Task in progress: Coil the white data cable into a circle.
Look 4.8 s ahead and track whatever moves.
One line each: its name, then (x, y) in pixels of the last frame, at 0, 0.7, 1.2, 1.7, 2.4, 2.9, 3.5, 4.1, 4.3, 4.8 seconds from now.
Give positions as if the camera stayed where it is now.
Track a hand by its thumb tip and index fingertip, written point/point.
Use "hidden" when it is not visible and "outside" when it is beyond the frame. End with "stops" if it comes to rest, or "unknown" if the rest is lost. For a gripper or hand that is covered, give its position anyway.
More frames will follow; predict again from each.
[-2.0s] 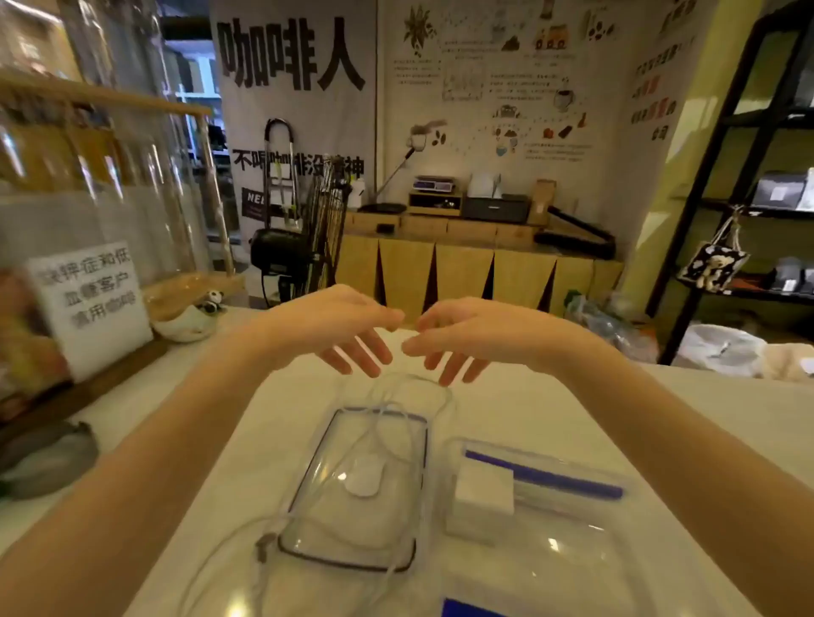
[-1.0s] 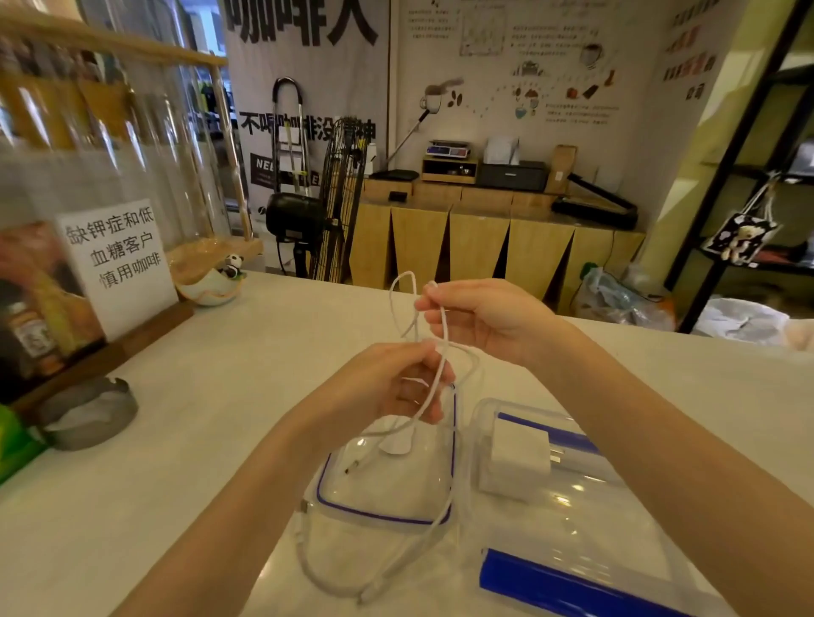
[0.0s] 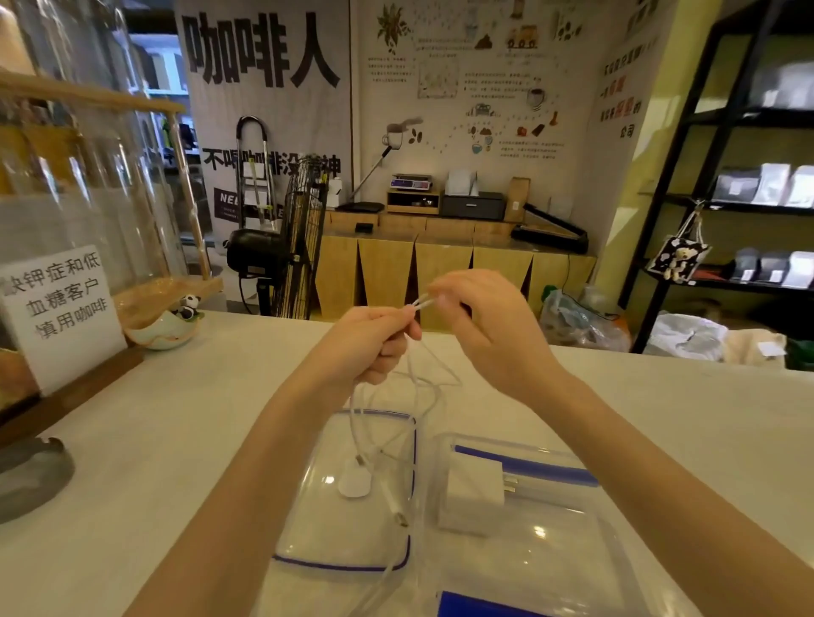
white data cable: (415, 350) (504, 289) (456, 384) (473, 362) (489, 360) (424, 361) (395, 264) (406, 294) (428, 307) (423, 289)
left hand: (414, 308)/(421, 341) (489, 309)/(523, 310) (443, 261)/(475, 259) (489, 342)/(504, 363) (499, 314)/(490, 354) (405, 239)/(439, 257) (416, 273)/(422, 288) (411, 269)/(436, 305) (435, 282)/(457, 321) (388, 249)/(407, 246)
right hand: (441, 291)/(423, 286) (527, 298)/(516, 292) (439, 410)/(435, 418) (487, 389)/(467, 389) (505, 343)/(480, 337) (415, 363)/(399, 377) (396, 342)/(374, 354) (414, 277)/(418, 259) (437, 282)/(442, 276) (451, 323)/(426, 339)

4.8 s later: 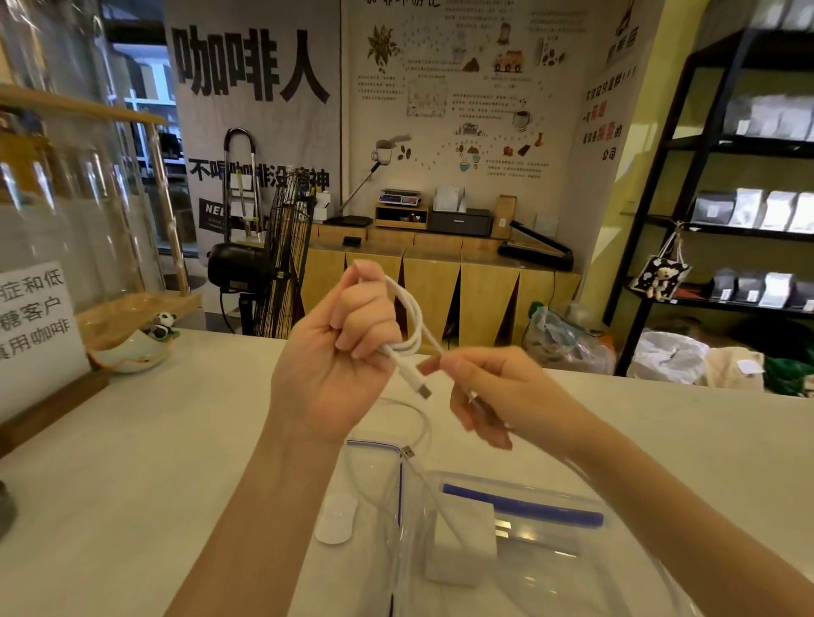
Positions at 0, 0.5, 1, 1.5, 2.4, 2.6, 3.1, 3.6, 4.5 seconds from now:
white data cable: (410, 324) (403, 318) (433, 387) (425, 348) (437, 357) (437, 366) (431, 358) (410, 381) (379, 306)
left hand: (372, 278)/(392, 278) (426, 313)/(449, 331) (455, 355)/(435, 416) (431, 324)/(423, 364) (441, 351)/(426, 382) (440, 370)/(419, 396) (431, 377)/(393, 421) (415, 342)/(377, 391) (409, 304)/(432, 324)
right hand: (440, 359)/(412, 375) (416, 434)/(399, 430) (459, 417)/(461, 406) (466, 364)/(462, 376) (503, 303)/(507, 315) (498, 313)/(492, 331) (491, 296)/(491, 295) (478, 300)/(506, 311) (411, 387)/(411, 386)

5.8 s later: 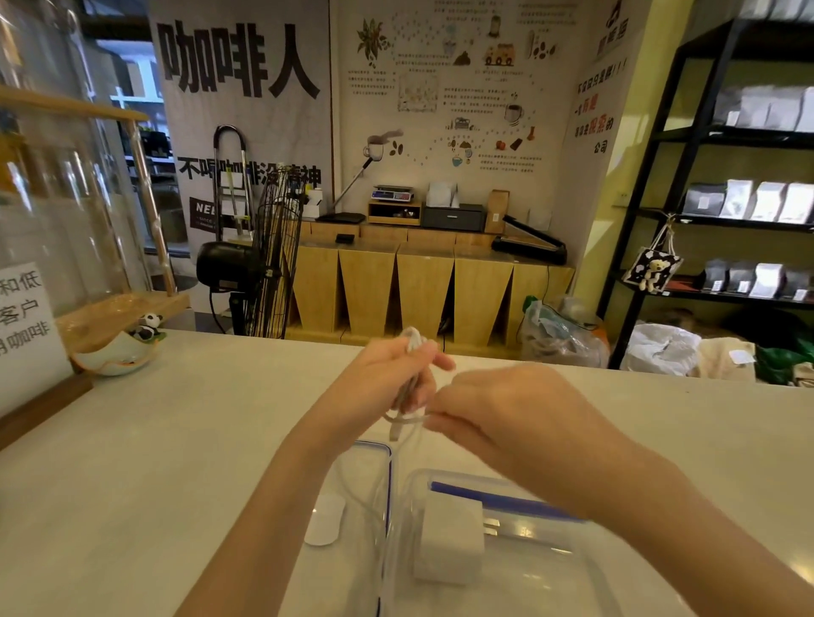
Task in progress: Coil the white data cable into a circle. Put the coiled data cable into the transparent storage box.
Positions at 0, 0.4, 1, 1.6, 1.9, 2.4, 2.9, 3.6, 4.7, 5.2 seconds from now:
white data cable: (408, 382) (437, 404) (504, 384) (494, 405) (486, 387) (495, 385) (496, 412) (549, 524) (558, 577) (558, 577)
left hand: (434, 342)/(455, 375) (452, 326)/(460, 439) (497, 369)/(509, 402) (490, 370)/(484, 412) (479, 360)/(479, 404) (485, 357)/(486, 405) (490, 372)/(479, 419) (552, 492)/(537, 510) (548, 523)/(564, 521) (363, 598)/(361, 580)
right hand: (414, 429)/(404, 417) (436, 389)/(417, 367) (526, 338)/(528, 386) (491, 378)/(480, 385) (491, 370)/(491, 359) (494, 364)/(478, 336) (500, 381)/(508, 415) (586, 536)/(606, 571) (558, 486)/(558, 491) (354, 546)/(333, 531)

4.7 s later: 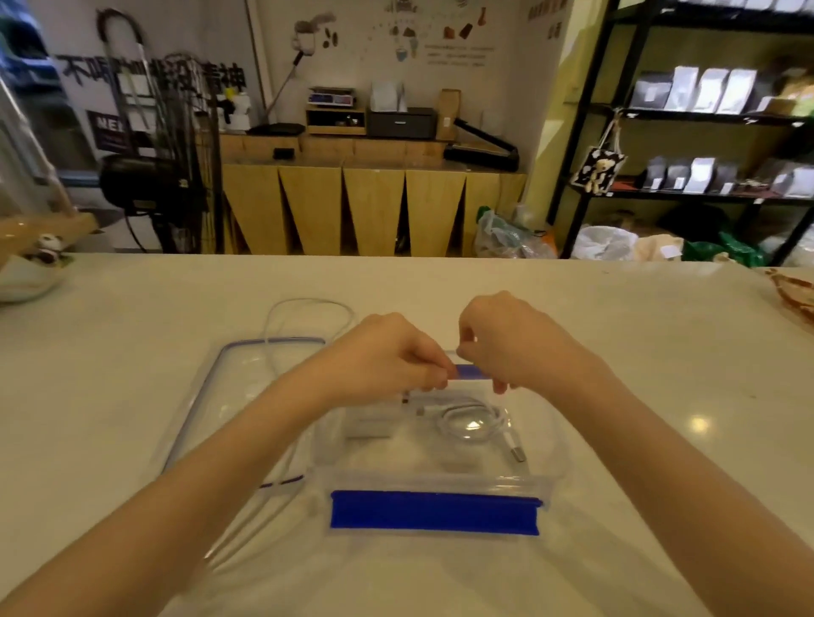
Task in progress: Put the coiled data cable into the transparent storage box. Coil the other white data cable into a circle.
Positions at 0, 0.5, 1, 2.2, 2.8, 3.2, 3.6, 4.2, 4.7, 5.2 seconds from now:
white data cable: (290, 452) (290, 452) (274, 371) (245, 185) (272, 178) (226, 244) (254, 243) (191, 204) (130, 211) (209, 216)
left hand: (447, 372)/(464, 370) (280, 449)/(282, 439) (244, 375)/(271, 377) (251, 147)/(284, 159) (225, 146)/(241, 172) (192, 153)/(232, 149) (259, 195)/(278, 260) (161, 135)/(180, 162) (106, 136)/(154, 159) (211, 167)/(221, 238)
right hand: (464, 346)/(465, 350) (273, 414)/(255, 406) (286, 351)/(269, 370) (271, 232)/(257, 227) (316, 205)/(285, 184) (228, 305)/(216, 309) (256, 229)/(246, 222) (236, 250)/(218, 255) (141, 277)/(113, 299) (241, 154)/(238, 189)

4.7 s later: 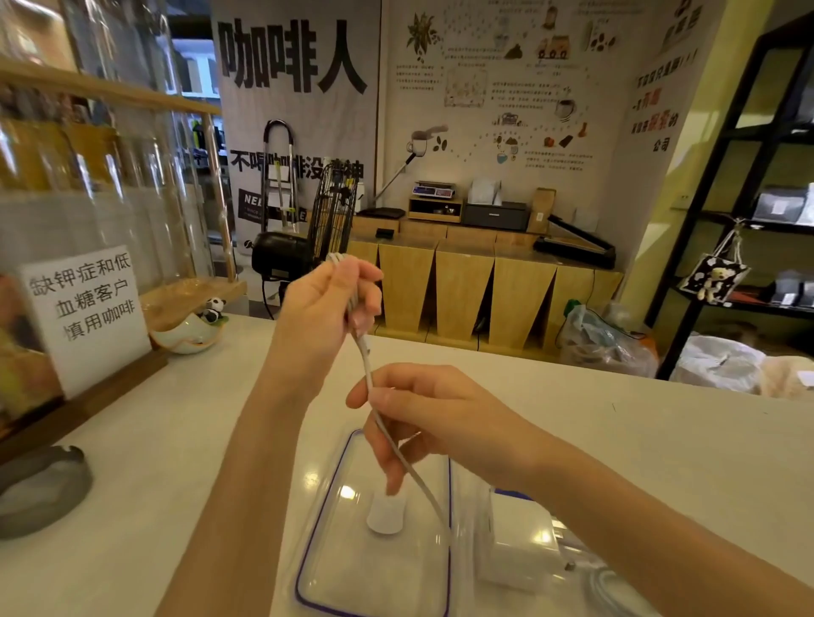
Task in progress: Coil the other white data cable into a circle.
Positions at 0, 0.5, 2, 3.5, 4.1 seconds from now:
white data cable: (356, 324) (425, 339) (468, 337) (573, 415) (585, 424)
left hand: (349, 260)/(383, 282) (437, 298)/(438, 364) (460, 283)/(481, 310) (560, 379)/(556, 375) (569, 384)/(564, 414)
right hand: (364, 390)/(343, 411) (473, 293)/(460, 321) (485, 358)/(466, 372) (585, 362)/(584, 420) (610, 357)/(592, 397)

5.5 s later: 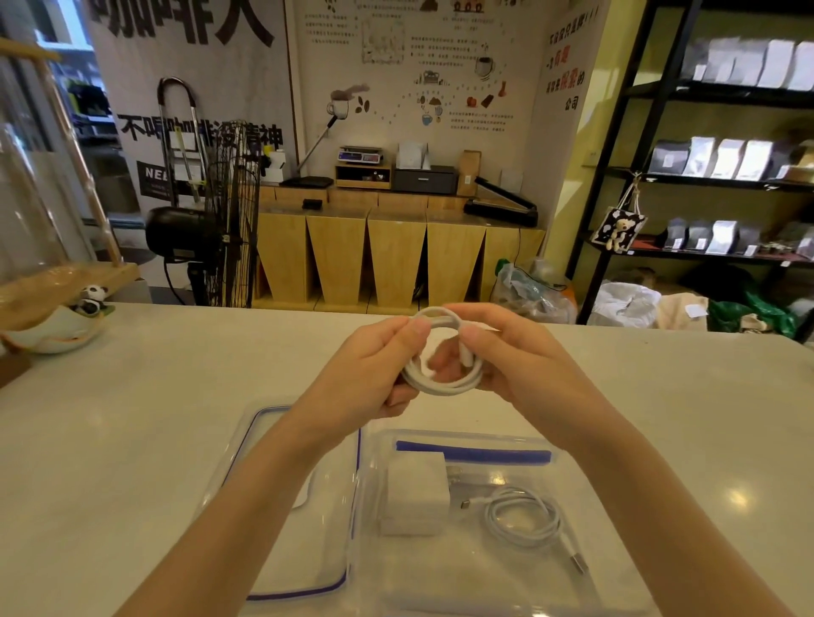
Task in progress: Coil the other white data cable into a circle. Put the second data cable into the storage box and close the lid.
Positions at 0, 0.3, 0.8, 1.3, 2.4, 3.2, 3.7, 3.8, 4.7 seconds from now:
white data cable: (443, 354) (448, 359) (459, 445) (465, 551) (457, 554) stops
transparent box lid with blue seal: (293, 492) (293, 492) (293, 492) (293, 492) (293, 492) (296, 491) (308, 362) (334, 346) (505, 511)
left hand: (432, 318)/(438, 359) (435, 322)/(432, 373) (457, 406)/(443, 451) (464, 509)/(436, 536) (409, 493)/(429, 502) (255, 575)/(239, 595) (216, 421)/(180, 394) (233, 397)/(221, 371) (435, 585)/(382, 491)
right hand: (457, 326)/(432, 313) (473, 298)/(436, 353) (475, 413)/(495, 471) (484, 550)/(475, 541) (449, 411)/(443, 421) (321, 399)/(321, 396) (404, 304)/(398, 302) (445, 305)/(439, 299) (635, 577)/(637, 501)

